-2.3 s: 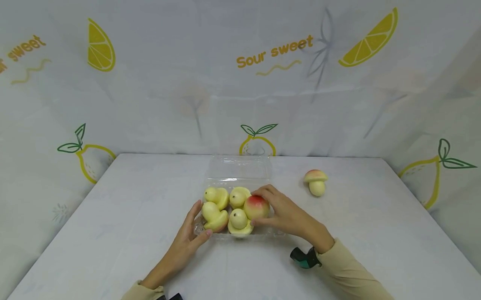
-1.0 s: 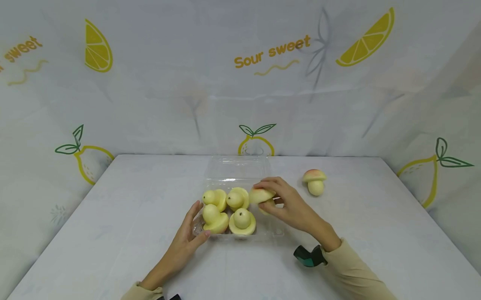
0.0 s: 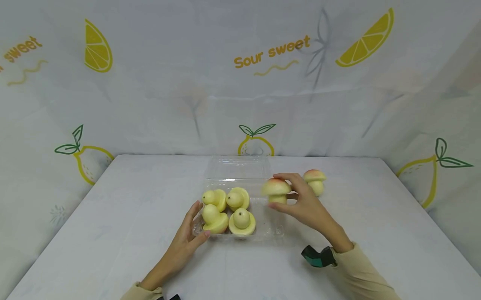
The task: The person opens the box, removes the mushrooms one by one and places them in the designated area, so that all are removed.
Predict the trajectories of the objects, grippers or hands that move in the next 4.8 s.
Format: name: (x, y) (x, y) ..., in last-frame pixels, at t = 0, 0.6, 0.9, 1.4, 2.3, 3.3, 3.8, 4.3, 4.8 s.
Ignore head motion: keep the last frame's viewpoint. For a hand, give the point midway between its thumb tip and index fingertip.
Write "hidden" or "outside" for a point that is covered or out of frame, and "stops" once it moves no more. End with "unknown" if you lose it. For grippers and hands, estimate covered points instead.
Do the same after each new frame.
yellow mushroom with red-tipped cap: (277, 191) (293, 185) (301, 183) (319, 178) (342, 176) (342, 185) (341, 183) (339, 181) (338, 180)
right hand: (278, 191) (295, 187) (303, 185) (325, 178) (349, 174) (350, 182) (350, 184) (349, 182) (349, 180)

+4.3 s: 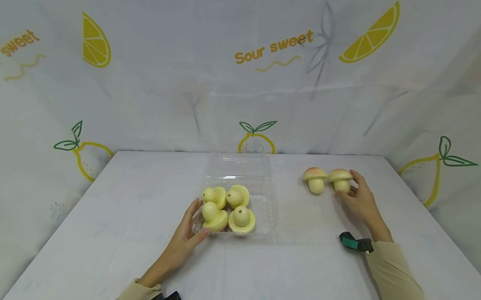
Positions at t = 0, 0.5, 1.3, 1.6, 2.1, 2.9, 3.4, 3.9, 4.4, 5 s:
right hand: (350, 180) (350, 179) (341, 172) (326, 174) (309, 181) (276, 199) (263, 208) (253, 216) (244, 212) (248, 218)

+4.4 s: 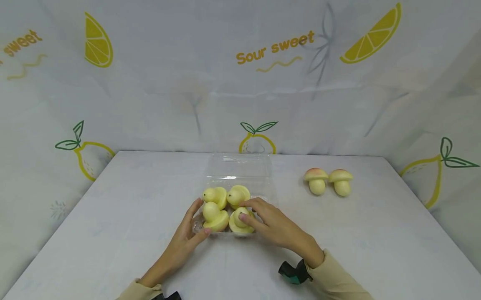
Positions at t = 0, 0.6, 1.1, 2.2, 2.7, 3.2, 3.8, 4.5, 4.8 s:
yellow mushroom with red-tipped cap: (242, 220) (244, 221) (247, 222) (249, 215) (255, 204) (271, 198) (284, 191) (306, 180) (320, 176)
right hand: (245, 212) (249, 218) (249, 221) (249, 216) (258, 204) (274, 199) (286, 193) (307, 181) (322, 174)

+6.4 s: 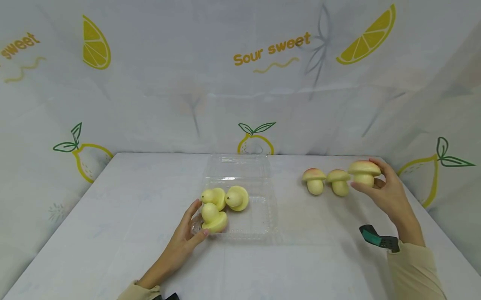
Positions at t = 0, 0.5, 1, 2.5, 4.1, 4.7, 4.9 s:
right hand: (368, 170) (377, 172) (379, 177) (378, 188) (376, 178) (365, 174) (359, 173)

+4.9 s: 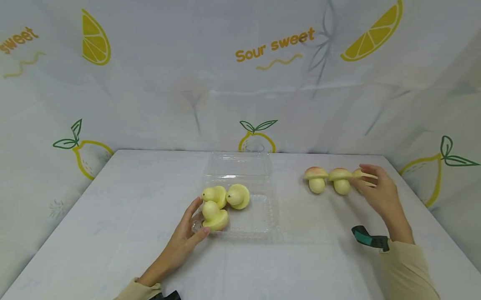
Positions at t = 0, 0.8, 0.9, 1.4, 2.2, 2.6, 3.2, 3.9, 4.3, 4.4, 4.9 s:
right hand: (362, 172) (339, 171) (336, 171) (317, 176) (292, 186) (280, 192) (259, 194) (247, 190) (244, 192) (243, 193) (242, 196)

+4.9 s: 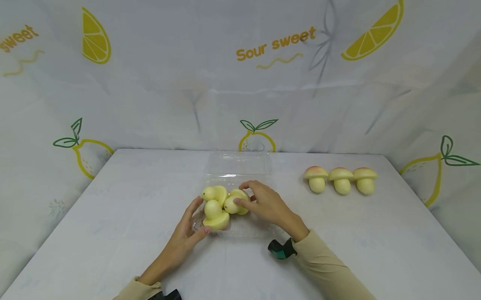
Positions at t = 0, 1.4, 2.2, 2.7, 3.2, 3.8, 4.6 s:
yellow mushroom with red-tipped cap: (237, 203) (238, 212) (244, 207) (253, 202) (269, 200) (290, 195) (310, 192)
right hand: (242, 195) (237, 210) (245, 206) (254, 201) (271, 199) (291, 193) (312, 189)

